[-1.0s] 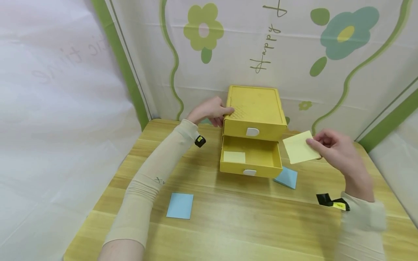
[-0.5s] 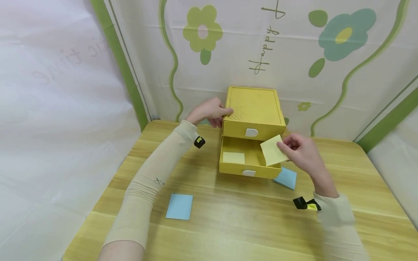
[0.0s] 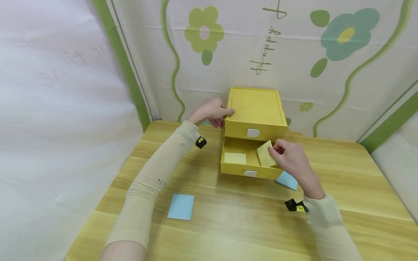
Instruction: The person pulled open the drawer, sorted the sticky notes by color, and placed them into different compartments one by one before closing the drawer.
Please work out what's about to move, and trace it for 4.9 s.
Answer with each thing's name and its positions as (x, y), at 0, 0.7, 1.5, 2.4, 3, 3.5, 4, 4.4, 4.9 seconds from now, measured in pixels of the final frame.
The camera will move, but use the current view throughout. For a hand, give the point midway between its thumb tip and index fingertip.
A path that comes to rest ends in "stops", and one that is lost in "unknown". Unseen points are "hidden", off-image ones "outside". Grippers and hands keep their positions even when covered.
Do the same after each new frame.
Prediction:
yellow sticky note pad: (266, 154) (264, 156) (259, 157) stops
right hand: (275, 153) (273, 152) (270, 153) (273, 152) (267, 161) (253, 176) (254, 178) (258, 176) (257, 171)

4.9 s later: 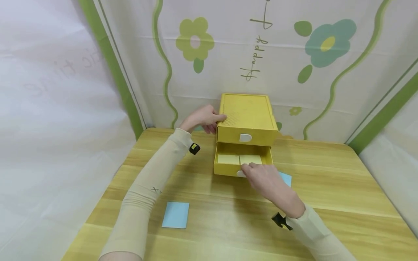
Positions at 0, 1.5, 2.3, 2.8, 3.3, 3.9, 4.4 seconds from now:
yellow drawer with white handle: (244, 162) (242, 155) (241, 151) stops
right hand: (249, 174) (246, 159) (249, 155) (249, 154) (247, 157) (245, 165) (244, 166)

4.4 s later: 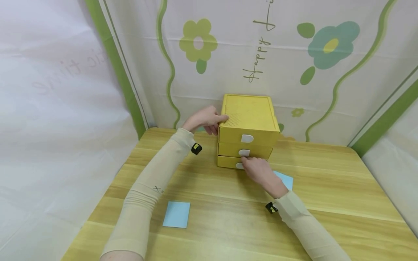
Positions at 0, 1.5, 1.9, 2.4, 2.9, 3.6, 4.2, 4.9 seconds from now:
yellow drawer with white handle: (240, 163) (241, 169) (241, 171) (242, 175) stops
right hand: (246, 166) (249, 178) (248, 184) (250, 191) (250, 193) (257, 183) (275, 166) (282, 173)

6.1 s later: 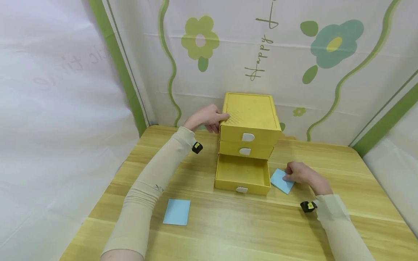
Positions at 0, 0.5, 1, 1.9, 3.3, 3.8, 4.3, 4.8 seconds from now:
blue sticky note pad: (282, 181) (282, 181) (280, 178) (283, 166) (258, 173) (255, 177) stops
right hand: (288, 178) (288, 177) (286, 173) (293, 162) (264, 169) (258, 175) stops

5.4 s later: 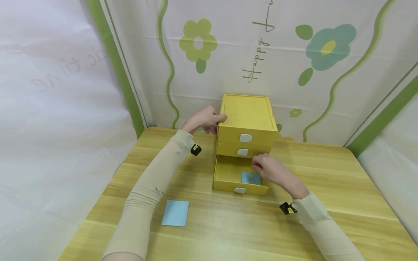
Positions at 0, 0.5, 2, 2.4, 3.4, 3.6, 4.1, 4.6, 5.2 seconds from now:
left hand: (221, 122) (221, 122) (196, 179) (190, 193) (184, 206) (185, 205) (184, 205) (184, 205) (187, 209)
right hand: (254, 169) (261, 157) (275, 125) (270, 125) stops

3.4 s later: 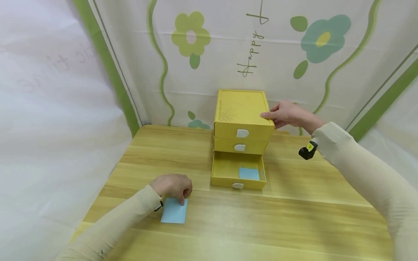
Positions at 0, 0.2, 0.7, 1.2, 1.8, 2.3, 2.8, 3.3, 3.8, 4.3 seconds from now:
blue sticky note pad: (174, 210) (175, 211) (176, 213) (176, 214) (178, 217) (180, 218) (180, 217) (180, 218) (189, 215) (204, 195)
left hand: (182, 204) (182, 203) (181, 204) (181, 204) (184, 207) (184, 209) (191, 209) (192, 210) (195, 202) (203, 181)

